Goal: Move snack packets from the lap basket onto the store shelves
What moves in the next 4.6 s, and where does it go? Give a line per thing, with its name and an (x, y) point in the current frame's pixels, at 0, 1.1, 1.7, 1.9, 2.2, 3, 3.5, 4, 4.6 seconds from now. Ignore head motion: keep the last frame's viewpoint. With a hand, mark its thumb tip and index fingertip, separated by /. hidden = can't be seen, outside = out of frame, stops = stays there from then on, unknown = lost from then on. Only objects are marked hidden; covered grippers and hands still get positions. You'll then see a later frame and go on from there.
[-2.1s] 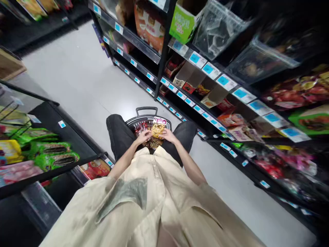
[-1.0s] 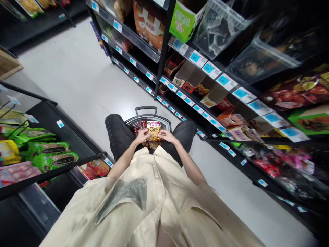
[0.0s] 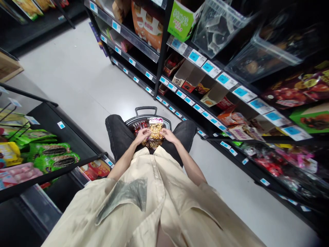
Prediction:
yellow snack packet with white and magenta header: (156, 129) (158, 135) (157, 132) (154, 129) (155, 129) (161, 141) (158, 144) stops
left hand: (152, 133)/(151, 132) (158, 138)/(158, 132) (155, 138)/(155, 132) (152, 134)/(152, 129) (154, 132)/(152, 130) (160, 147)/(162, 138) (157, 149)/(159, 139) stops
right hand: (158, 133)/(161, 134) (158, 134)/(161, 134) (159, 131)/(163, 132) (160, 130)/(162, 129) (159, 133)/(160, 131) (171, 127)/(163, 132) (167, 128)/(160, 134) (166, 129)/(159, 135) (166, 131)/(159, 132)

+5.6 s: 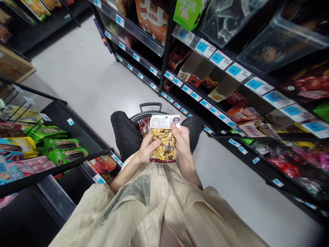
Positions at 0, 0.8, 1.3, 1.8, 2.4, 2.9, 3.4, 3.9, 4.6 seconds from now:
yellow snack packet with white and magenta header: (164, 139) (163, 137) (161, 136) (160, 136) (160, 135) (163, 132) (162, 128) (151, 125) (150, 127)
left hand: (160, 140)/(164, 133) (159, 136)/(163, 131) (158, 135)/(160, 128) (156, 135)/(159, 126) (155, 133)/(159, 126) (158, 130)/(156, 124) (167, 136)/(164, 124) (148, 125)/(149, 122) (144, 125)/(149, 124)
right hand: (171, 124)/(163, 127) (173, 120)/(163, 124) (169, 117)/(160, 121) (166, 116)/(158, 121) (165, 116)/(157, 122) (171, 118)/(164, 123) (170, 119)/(162, 120) (158, 126)/(160, 125) (157, 126)/(159, 127)

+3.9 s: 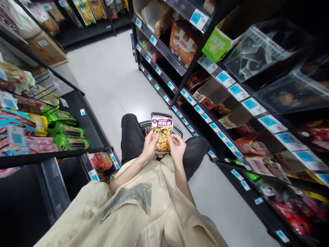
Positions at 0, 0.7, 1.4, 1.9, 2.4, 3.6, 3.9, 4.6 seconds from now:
yellow snack packet with white and magenta header: (162, 134) (161, 136) (162, 140) (168, 161) (210, 152) hidden hidden hidden
left hand: (161, 133)/(160, 131) (157, 132)/(159, 133) (159, 136)/(160, 138) (168, 156)/(171, 156) (159, 141)/(161, 139) (144, 136)/(143, 135) (146, 136)/(146, 137) (148, 137)/(150, 137)
right hand: (169, 137)/(170, 136) (167, 136)/(168, 138) (168, 142)/(167, 140) (172, 164)/(178, 165) (217, 164)/(213, 158) unknown

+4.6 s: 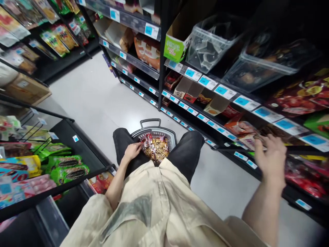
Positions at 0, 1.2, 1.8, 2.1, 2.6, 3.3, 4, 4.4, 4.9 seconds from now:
left hand: (141, 146)/(144, 146) (151, 144)/(153, 143) (144, 144)/(145, 144) (148, 144)/(146, 140) (152, 148)/(150, 145) (151, 149)/(151, 145) (150, 147)/(149, 144) (154, 150)/(152, 144) (152, 147)/(151, 143)
right hand: (255, 141)/(259, 134) (173, 147)/(174, 143) (154, 148)/(154, 144) (155, 148)/(157, 148) (158, 146)/(159, 147) stops

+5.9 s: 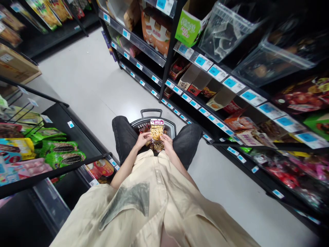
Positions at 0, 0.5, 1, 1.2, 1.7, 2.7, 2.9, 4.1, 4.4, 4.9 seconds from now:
yellow snack packet with white and magenta header: (157, 130) (158, 131) (155, 133) (155, 134) (153, 136) (155, 137) (155, 137) (155, 135) stops
right hand: (160, 136)/(161, 135) (156, 139)/(159, 136) (154, 141)/(156, 136) (153, 141)/(156, 137) (151, 144)/(154, 138) (159, 135)/(157, 140) (159, 135)/(157, 140) (158, 137)/(158, 136) (157, 136)/(155, 134) (157, 136)/(159, 134)

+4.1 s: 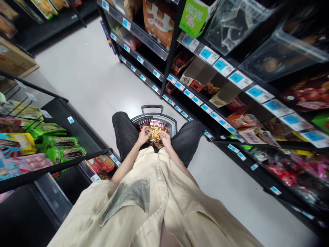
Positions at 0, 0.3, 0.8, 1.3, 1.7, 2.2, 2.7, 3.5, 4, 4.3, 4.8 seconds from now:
left hand: (152, 133)/(150, 128) (153, 132)/(153, 131) (152, 131)/(154, 132) (154, 134)/(154, 133) (153, 133)/(153, 131) (152, 131)/(153, 131) (151, 132)/(153, 130) (152, 131)/(152, 125) stops

